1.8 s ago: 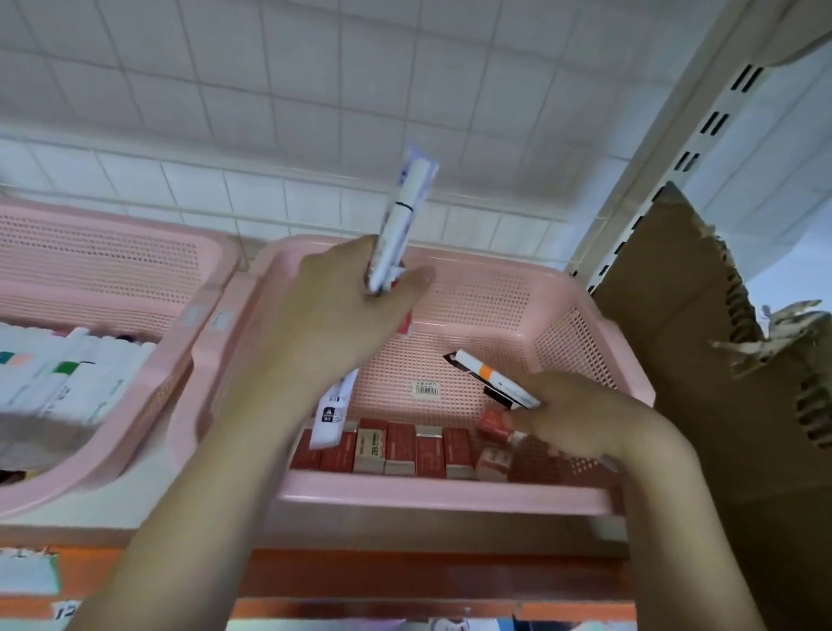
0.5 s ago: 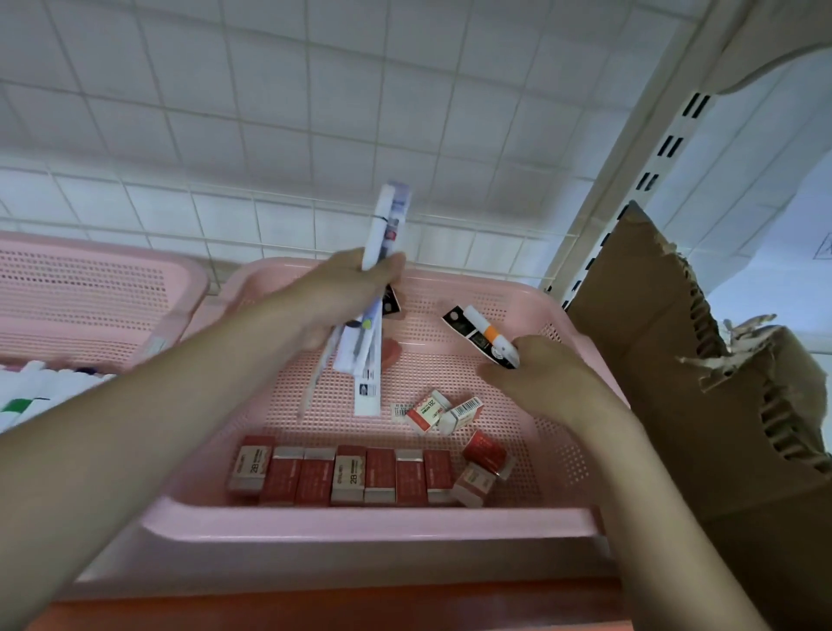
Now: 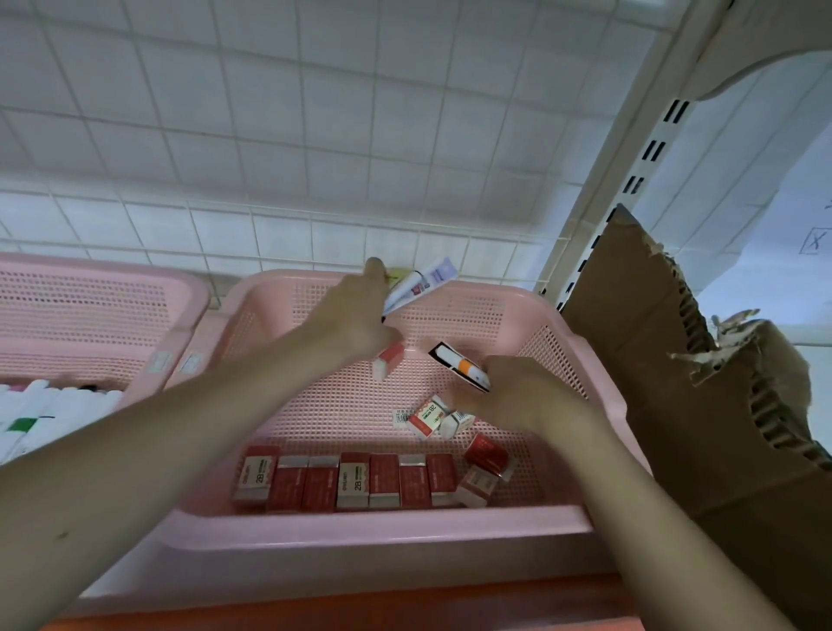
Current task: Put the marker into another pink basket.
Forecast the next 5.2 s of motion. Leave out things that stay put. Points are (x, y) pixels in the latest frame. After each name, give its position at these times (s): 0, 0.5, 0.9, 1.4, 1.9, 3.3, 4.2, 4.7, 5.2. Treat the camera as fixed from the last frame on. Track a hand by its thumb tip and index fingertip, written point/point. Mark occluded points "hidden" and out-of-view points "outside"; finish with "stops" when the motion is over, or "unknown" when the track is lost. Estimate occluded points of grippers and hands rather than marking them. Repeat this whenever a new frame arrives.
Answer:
white marker with orange band: (473, 373) (487, 409) (509, 365) (476, 386) (497, 395) (490, 406) (488, 418) (483, 379) (488, 419)
black pen refill pack: (465, 379) (479, 417) (501, 372) (469, 392) (484, 399) (481, 411) (474, 423) stops
white marker with black ring: (400, 291) (406, 307) (404, 322) (430, 337) (385, 309) (385, 361) (432, 366) (486, 397) (389, 310)
refill pack with purple top: (413, 293) (422, 306) (407, 329) (443, 341) (401, 310) (394, 352) (451, 373) (476, 410) (364, 356)
refill pack with green top: (395, 277) hidden hidden hidden hidden hidden hidden hidden (335, 368)
white refill pack with black top: (361, 367) (352, 380) (329, 385) hidden hidden hidden hidden (414, 450) (326, 402)
red and cream eraser: (429, 415) (429, 415) (429, 415) (404, 384) (346, 359) hidden hidden (353, 386) (353, 386)
red and white eraser: (487, 454) (495, 463) (479, 426) (480, 437) (501, 453) hidden hidden (505, 468) (505, 473)
red and white eraser: (456, 422) (456, 422) (523, 426) (506, 437) (537, 455) hidden (541, 487) stops
left hand: (403, 339)/(385, 291) (416, 317)/(421, 309) (425, 362)/(411, 337) (423, 375)/(417, 359) (379, 330)/(375, 318) (353, 391)/(374, 380) (425, 398)/(408, 381) (480, 453)/(477, 420) (423, 341)/(402, 348)
right hand: (437, 393)/(459, 389) (482, 458)/(507, 447) (508, 395)/(511, 387) (464, 420)/(494, 418) (486, 425)/(521, 426) (488, 429)/(502, 432) (481, 439)/(515, 452) (518, 421)/(511, 410) (471, 442)/(509, 443)

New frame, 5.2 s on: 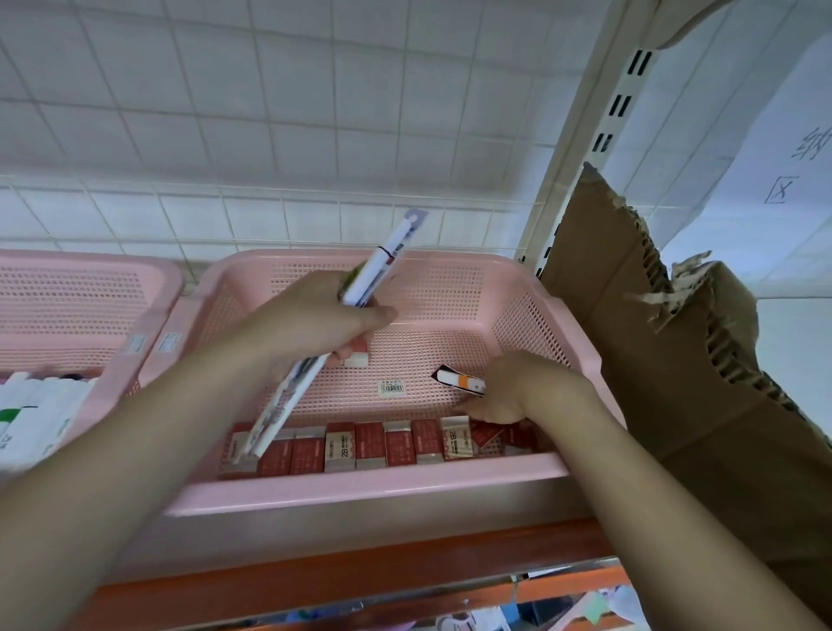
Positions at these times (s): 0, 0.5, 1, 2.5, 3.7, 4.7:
white marker with orange band: (471, 384) (451, 377) (460, 397) (470, 358) (480, 368) (500, 387)
black pen refill pack: (455, 386) (437, 381) hidden (459, 365) (470, 375) hidden
white marker with black ring: (363, 281) (359, 298) (355, 299) (355, 299) (349, 299) (336, 289)
refill pack with purple top: (341, 328) (340, 340) (333, 343) (334, 346) (328, 344) (317, 337)
refill pack with green top: (312, 341) (312, 356) (304, 361) (303, 364) (303, 358) (295, 345)
white refill pack with black top: (306, 375) (302, 393) (298, 392) (297, 394) (295, 390) (285, 380)
red and cream eraser: (456, 437) (450, 436) (465, 443) (495, 410) (491, 416) (485, 442)
red and white eraser: (487, 433) (479, 430) hidden (458, 440) stops
left hand: (398, 310)/(378, 318) (386, 320)/(369, 333) (380, 320)/(366, 328) (380, 319)/(366, 331) (376, 319)/(361, 331) (362, 304)/(351, 317)
right hand: (454, 406)/(492, 406) (439, 391)/(467, 397) (436, 423)/(476, 413) (475, 384)/(481, 375) (492, 394)/(497, 396) (515, 416)/(509, 406)

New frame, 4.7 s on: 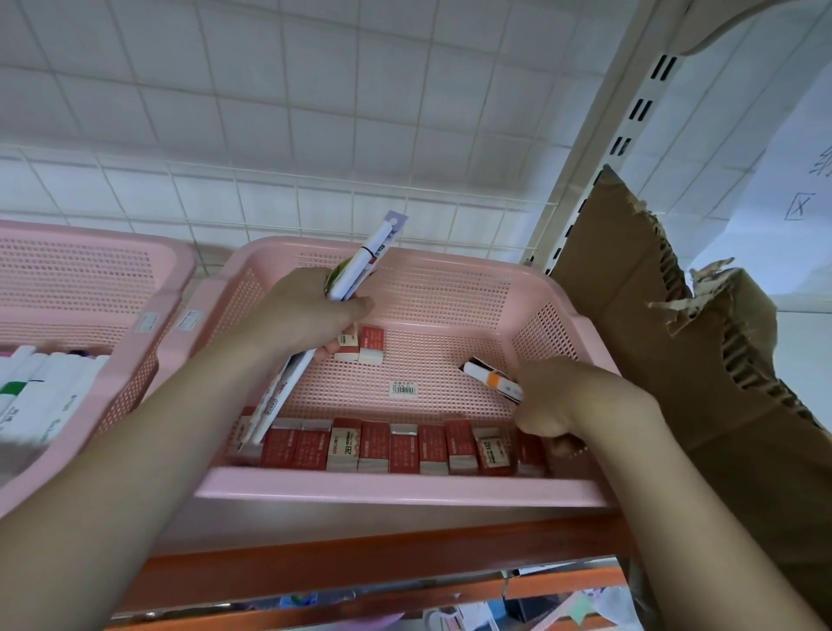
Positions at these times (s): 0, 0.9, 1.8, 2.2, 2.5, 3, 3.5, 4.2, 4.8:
white marker with orange band: (504, 385) (483, 376) (436, 321) (337, 313) (299, 328) (274, 336) (262, 288) outside outside
black pen refill pack: hidden (473, 385) (431, 327) (338, 321) (292, 333) hidden hidden outside (11, 267)
white marker with black ring: (348, 278) (323, 266) (349, 245) (156, 235) (132, 239) (95, 251) (22, 249) outside outside
refill pack with purple top: (328, 325) (311, 314) (320, 276) (178, 230) (152, 230) (120, 238) (44, 216) outside outside
refill pack with green top: (306, 332) (289, 330) hidden hidden hidden hidden outside outside outside
white refill pack with black top: (294, 367) (288, 363) (275, 314) hidden hidden hidden hidden outside outside
red and cream eraser: (347, 343) (347, 343) (347, 343) (347, 343) (306, 367) (257, 379) (253, 377) hidden hidden
red and white eraser: (372, 345) (372, 345) (372, 345) (363, 356) (328, 371) (283, 385) (280, 386) hidden hidden
left hand: (374, 295)/(362, 307) (346, 288)/(340, 297) (328, 268)/(348, 262) (163, 259)/(126, 264) (123, 266)/(115, 271) (93, 278)/(61, 284) (37, 271)/outside outside outside
right hand: (519, 414)/(513, 404) (493, 408)/(506, 403) (449, 340)/(457, 347) (341, 330)/(353, 334) (292, 340)/(290, 330) (276, 354)/(250, 340) (258, 303)/(266, 315) outside (8, 287)/(12, 275)

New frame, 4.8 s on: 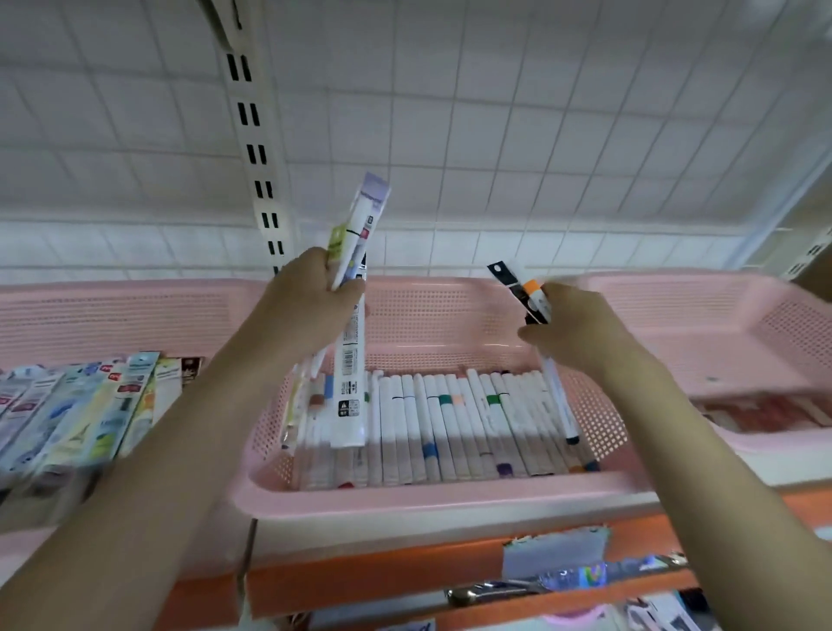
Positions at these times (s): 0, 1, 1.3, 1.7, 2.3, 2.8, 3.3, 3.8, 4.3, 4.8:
white marker with orange band: (550, 358) (512, 330) (467, 404) (441, 419) (441, 419) (438, 419) (351, 383) (330, 418) stops
black pen refill pack: (533, 312) (487, 330) (477, 376) (508, 317) (486, 300) (538, 243) (497, 281) (463, 313) (362, 342) (364, 362)
white marker with black ring: (347, 258) (352, 245) (343, 272) (388, 353) (469, 339) (543, 326) (500, 362) (443, 393) (343, 422) (341, 426)
refill pack with purple top: (355, 267) (351, 272) (349, 288) (402, 328) (426, 317) (443, 308) (375, 273) (372, 321) (266, 266) (185, 327)
refill pack with green top: (313, 332) (343, 332) (332, 351) (378, 376) (423, 315) (433, 324) (368, 282) (361, 332) (252, 295) (162, 377)
white refill pack with black top: (351, 349) (349, 359) (358, 363) (412, 388) hidden hidden hidden hidden hidden (166, 436)
left hand: (360, 270)/(350, 274) (372, 256)/(373, 266) (366, 274)/(375, 293) (419, 329)/(423, 345) (415, 328)/(407, 305) (451, 356)/(421, 353) (356, 311)/(347, 307) (362, 368)/(347, 346) (270, 283)/(254, 339) (200, 296)/(176, 331)
right hand: (527, 326)/(536, 318) (496, 334)/(497, 349) (481, 384)/(465, 364) (502, 314)/(515, 337) (447, 285)/(452, 287) (535, 234)/(548, 262) (488, 274)/(502, 304) (442, 307)/(456, 330) (349, 349)/(357, 352) (327, 323)/(344, 348)

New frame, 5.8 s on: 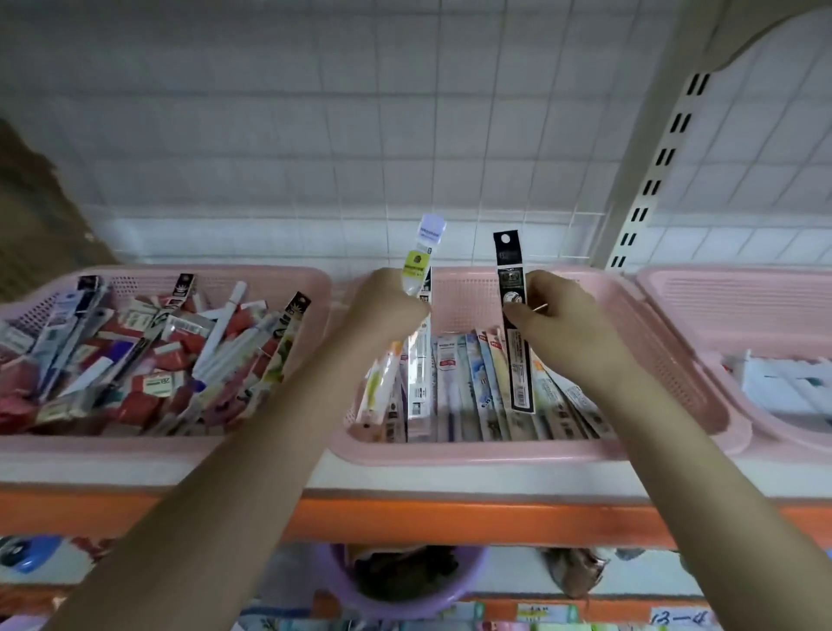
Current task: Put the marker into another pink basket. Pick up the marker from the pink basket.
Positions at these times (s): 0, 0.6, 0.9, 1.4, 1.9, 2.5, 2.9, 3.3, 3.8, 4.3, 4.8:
black pen refill pack: (515, 323) (459, 375) (457, 386) stops
refill pack with purple top: (410, 306) (392, 310) (428, 323) (512, 341) (502, 377) (476, 378) stops
refill pack with green top: (393, 338) (383, 328) (402, 333) (411, 325) (435, 397) (412, 385) (397, 377) stops
white refill pack with black top: (420, 351) (432, 384) stops
bunch of white markers and refill packs: (231, 358) (231, 358) (231, 358) (231, 358) (231, 358) (231, 358) (231, 358) (231, 358) (240, 361) (245, 332) (257, 334)
handful of red erasers: (153, 385) (153, 385) (153, 385) (153, 385) (153, 385) (153, 385) (153, 385) (153, 382) (173, 379) (169, 351) hidden
left hand: (423, 301)/(422, 295) (396, 291)/(403, 295) (439, 312)/(435, 318) (433, 292)/(419, 307) (462, 351)/(416, 360) (227, 299)/(215, 296) (166, 401)/(148, 374) (153, 416)/(163, 343) (179, 395)/(189, 348) (174, 357)/(169, 354) (217, 358)/(188, 309)
right hand: (510, 299)/(513, 312) (466, 368)/(467, 372) (483, 319)/(506, 344) (524, 269)/(524, 281) (510, 336)/(503, 339) (282, 301)/(287, 322) (192, 331)/(261, 313) (214, 360)/(270, 319) (232, 349)/(262, 332) (231, 340)/(266, 339) (236, 356)/(273, 325)

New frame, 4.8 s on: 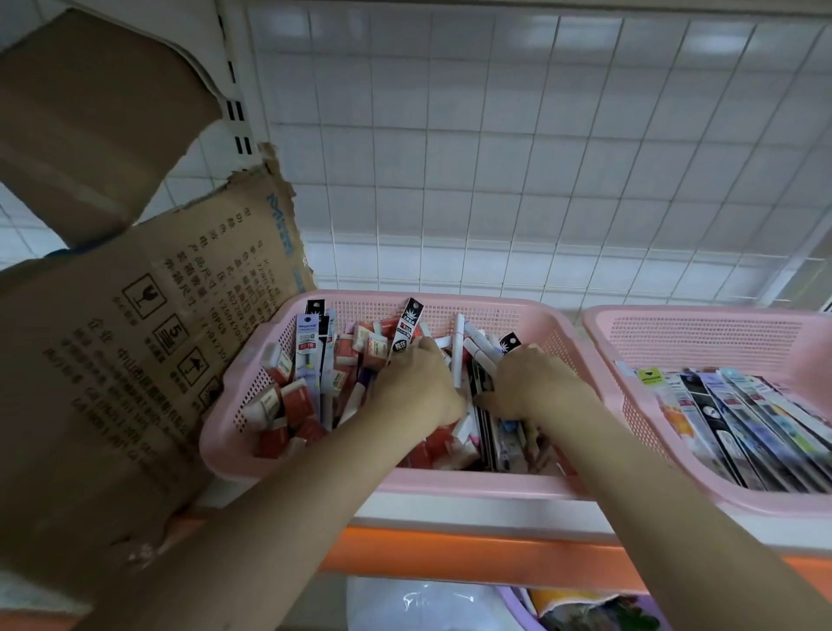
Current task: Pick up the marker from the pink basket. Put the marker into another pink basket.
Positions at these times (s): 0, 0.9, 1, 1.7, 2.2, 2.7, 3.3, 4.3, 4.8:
bunch of white markers and refill packs: (497, 367) (549, 343) (553, 341) (535, 347) (482, 365) (484, 349) outside outside outside
white marker with pink end: (458, 354) (458, 354) (458, 354) (415, 323) (409, 376) (393, 364) (719, 393) outside outside
handful of red erasers: hidden hidden hidden (409, 314) (398, 349) (380, 342) (790, 407) outside outside
left hand: (464, 391)/(418, 339) (410, 331)/(402, 355) (430, 330)/(424, 360) (436, 310)/(428, 329) (424, 346)/(407, 374) (407, 330)/(373, 358) outside/(826, 423) outside outside
right hand: (481, 390)/(498, 358) (537, 362)/(542, 349) (547, 360)/(552, 351) (526, 353)/(539, 350) (478, 378)/(502, 367) (469, 366)/(483, 373) outside outside outside

